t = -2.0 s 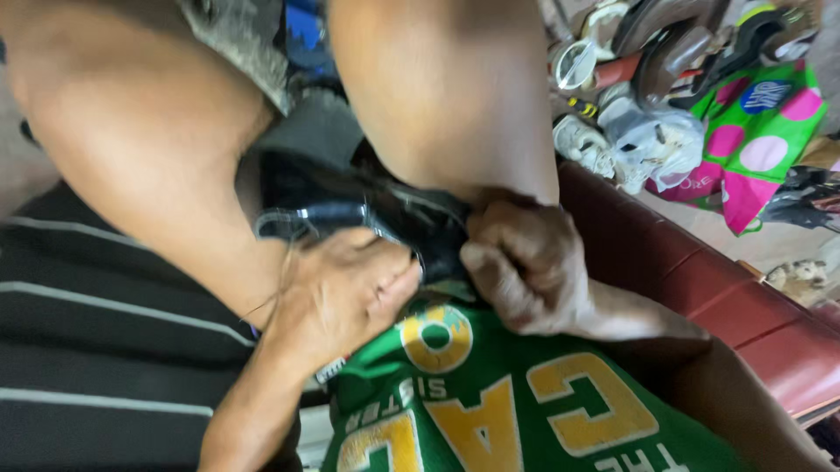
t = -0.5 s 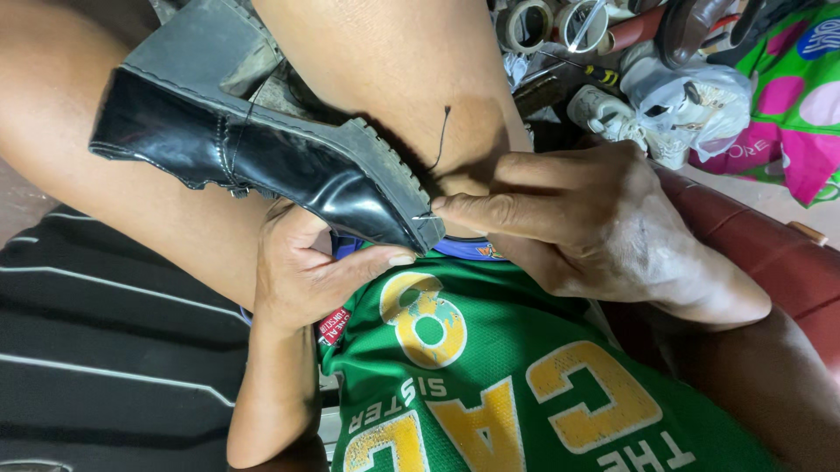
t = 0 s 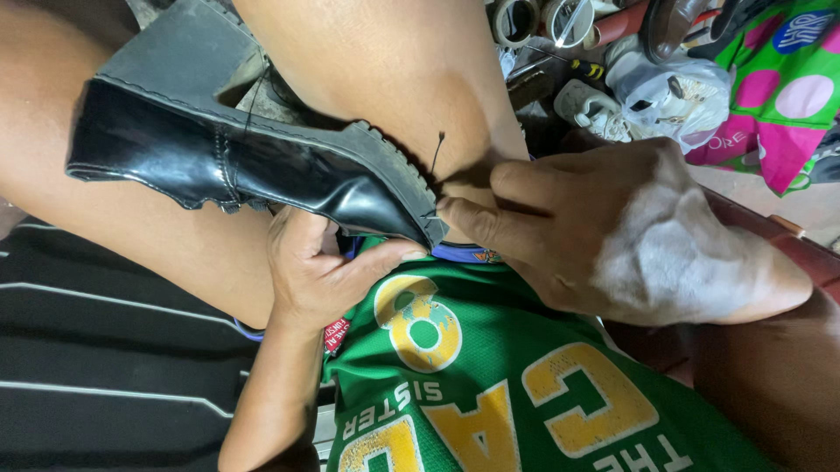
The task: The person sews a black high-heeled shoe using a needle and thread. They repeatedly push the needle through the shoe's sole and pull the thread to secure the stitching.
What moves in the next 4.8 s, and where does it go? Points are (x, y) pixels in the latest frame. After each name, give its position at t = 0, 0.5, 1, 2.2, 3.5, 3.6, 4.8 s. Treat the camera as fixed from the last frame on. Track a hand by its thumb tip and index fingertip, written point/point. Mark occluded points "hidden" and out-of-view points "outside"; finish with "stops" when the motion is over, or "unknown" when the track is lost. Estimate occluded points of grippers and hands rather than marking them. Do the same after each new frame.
black high-heeled shoe: (247, 151) (250, 162) (248, 145) (237, 194) (255, 147) (248, 148) (256, 170)
sewing awl needle: (436, 215) hidden hidden (459, 194) (446, 208) (437, 208) (517, 197)
black sewing thread: (436, 155) (436, 155) (436, 155) (410, 203) (452, 153) (445, 155) (454, 211)
left hand: (420, 246)/(381, 190) (424, 243)/(378, 186) (399, 229)/(350, 205) (241, 273)/(238, 266) (346, 227)/(335, 246) (351, 223)/(341, 239) (451, 272)/(410, 252)
right hand: (488, 231)/(456, 208) (488, 228)/(456, 220) (459, 220)/(465, 219) (472, 194)/(470, 188) (487, 219)/(470, 202) (489, 220)/(464, 204) (481, 223)/(555, 186)

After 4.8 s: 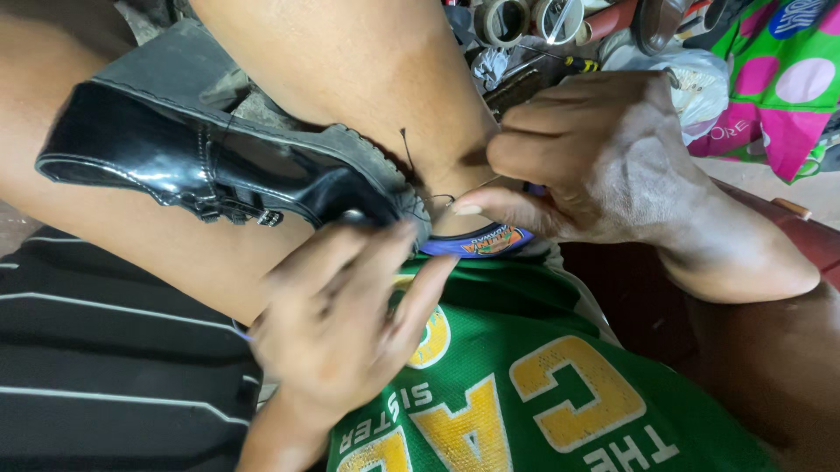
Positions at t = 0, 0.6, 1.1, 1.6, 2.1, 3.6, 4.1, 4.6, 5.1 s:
black high-heeled shoe: (230, 155) (214, 137) (214, 137) (214, 137) (211, 146) (237, 155) (205, 161) (232, 161) (225, 152)
sewing awl needle: (496, 181) (472, 209) (454, 177) (468, 197) (422, 217) (454, 192) (416, 202) (399, 199) (462, 212)
black sewing thread: (433, 197) (422, 218) (440, 208) (400, 220) (385, 236) (372, 105) (326, 96) (335, 106) (435, 221)
left hand: (433, 256)/(389, 236) (382, 255)/(360, 234) (312, 232)/(307, 203) (302, 231)/(298, 184) (435, 250)/(381, 146) (290, 273)/(253, 299) (247, 251)/(246, 238) (316, 210)/(311, 192) (324, 228)/(295, 236)
right hand: (461, 208)/(532, 169) (449, 225)/(418, 166) (475, 185)/(480, 172) (438, 234)/(443, 222) (391, 248)/(420, 223) (404, 232)/(412, 153) (387, 257)/(375, 151) (418, 180)/(347, 151) (452, 212)/(450, 200)

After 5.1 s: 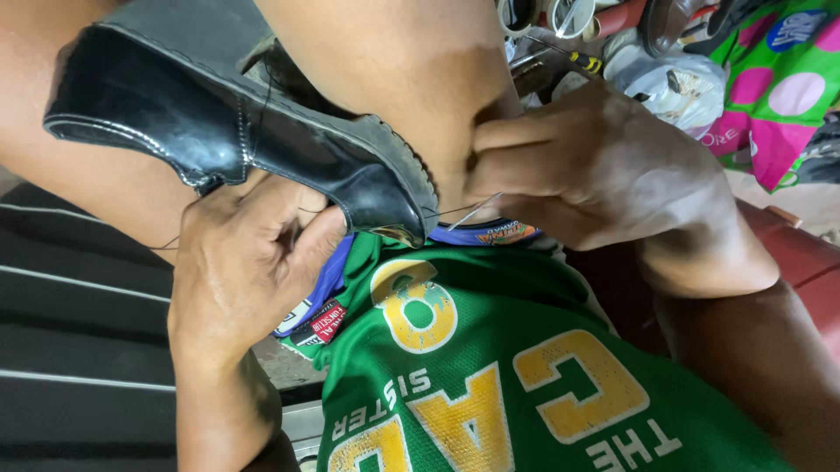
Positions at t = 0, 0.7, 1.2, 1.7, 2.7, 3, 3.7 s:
black high-heeled shoe: (243, 125) (238, 112) (254, 122) (257, 127) (261, 113) (257, 118) (258, 128)
sewing awl needle: (486, 203) (516, 132) (468, 184) (497, 137) (439, 190) (435, 185) (432, 194)
black sewing thread: (453, 211) (433, 200) (179, 223) (189, 226) (441, 108) stops
left hand: (339, 212)/(309, 219) (337, 199)/(320, 205) (363, 217)/(365, 179) (348, 218)/(344, 208) (425, 234)/(384, 169) (424, 234)/(376, 167) (422, 230)/(368, 185)
right hand: (475, 203)/(475, 190) (509, 164)/(507, 198) (444, 211)/(465, 227) (480, 168)/(498, 198) (499, 193)/(458, 177) (487, 201)/(450, 171) (462, 205)/(454, 197)

